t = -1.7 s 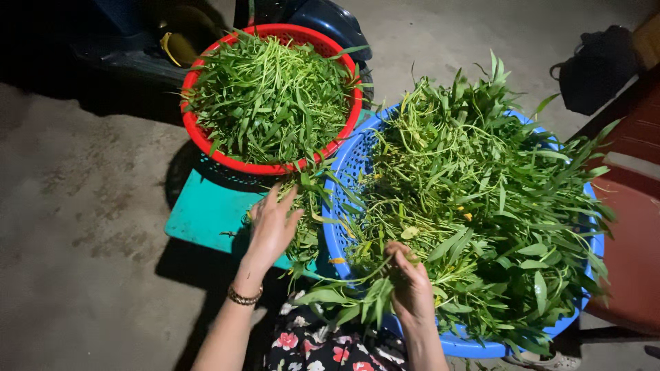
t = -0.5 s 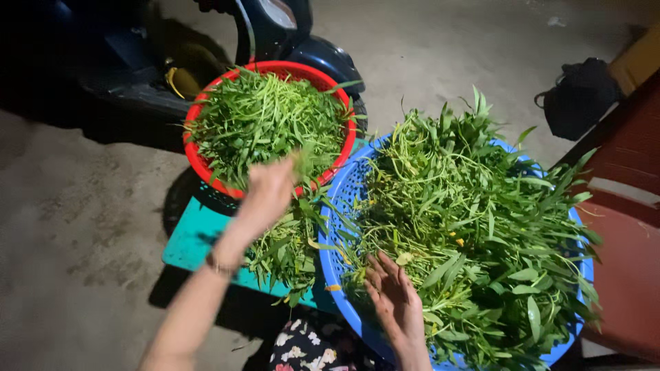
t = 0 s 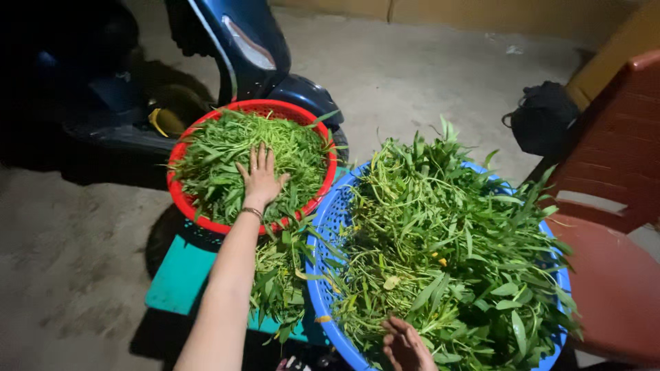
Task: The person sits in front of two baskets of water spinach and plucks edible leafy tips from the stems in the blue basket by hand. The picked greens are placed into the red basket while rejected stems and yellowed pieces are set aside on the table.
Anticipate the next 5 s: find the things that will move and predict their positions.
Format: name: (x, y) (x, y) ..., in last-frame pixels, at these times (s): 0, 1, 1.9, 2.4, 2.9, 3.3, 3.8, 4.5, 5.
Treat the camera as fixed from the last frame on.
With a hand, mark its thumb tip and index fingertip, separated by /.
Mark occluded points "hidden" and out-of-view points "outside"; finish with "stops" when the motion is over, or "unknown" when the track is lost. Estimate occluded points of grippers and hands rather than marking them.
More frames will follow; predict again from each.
water spinach stem with broad leaves: hidden hidden (393, 325) (361, 303) (356, 318) (362, 328) (382, 345) (410, 365) outside
left hand: (300, 164)/(272, 125) (334, 264)/(331, 257) (357, 335)/(361, 324) (325, 331)/(326, 323) (318, 327)/(337, 314) (349, 351)/(350, 344) (363, 348)/(365, 330) outside/(398, 361) outside
right hand: (405, 309)/(381, 295) outside (407, 367)/(407, 343) (395, 344)/(393, 336) outside/(330, 360) outside outside outside outside

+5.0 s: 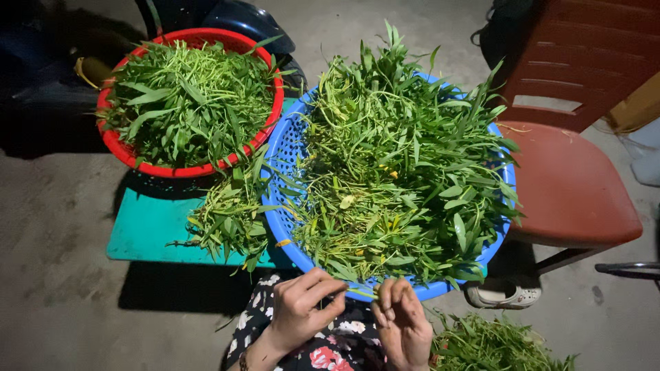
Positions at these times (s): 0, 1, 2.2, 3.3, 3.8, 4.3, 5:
water spinach stem with broad leaves: (363, 293) (457, 282) hidden hidden hidden hidden hidden
left hand: (344, 293)/(342, 284) (308, 256)/(313, 246) (319, 256)/(318, 253) (315, 242)/(315, 234) (324, 249)/(324, 241) (278, 227)/(276, 221) (306, 250)/(307, 245)
right hand: (409, 296)/(398, 301) (524, 330)/(510, 322) (341, 259)/(337, 249) (462, 273)/(453, 267) (442, 280)/(440, 274) (375, 258)/(373, 250) (345, 261)/(338, 241)

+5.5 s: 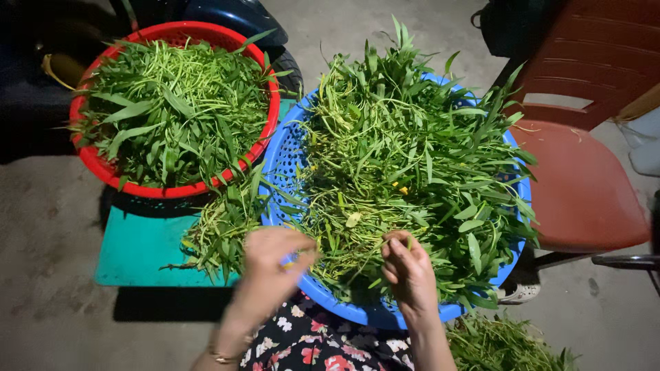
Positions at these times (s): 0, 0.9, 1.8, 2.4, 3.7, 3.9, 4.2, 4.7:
short water spinach sprig: (390, 258) (502, 343) hidden hidden hidden hidden hidden hidden
long thin water spinach stem: hidden hidden (362, 227) (350, 197) (361, 237) (352, 244) (346, 246) (338, 246)
left hand: (314, 255)/(307, 243) (309, 231)/(312, 224) (324, 243)/(326, 232) (300, 225)/(303, 216) (314, 258)/(312, 253) (313, 264)/(310, 259) (312, 265)/(309, 260) (285, 268)/(287, 260)
right hand: (396, 242)/(391, 239) (565, 341)/(539, 344) (406, 280)/(404, 272) (365, 263)/(366, 248) (405, 253)/(404, 241) (385, 260)/(381, 245) (383, 265)/(376, 243) (401, 259)/(398, 243)

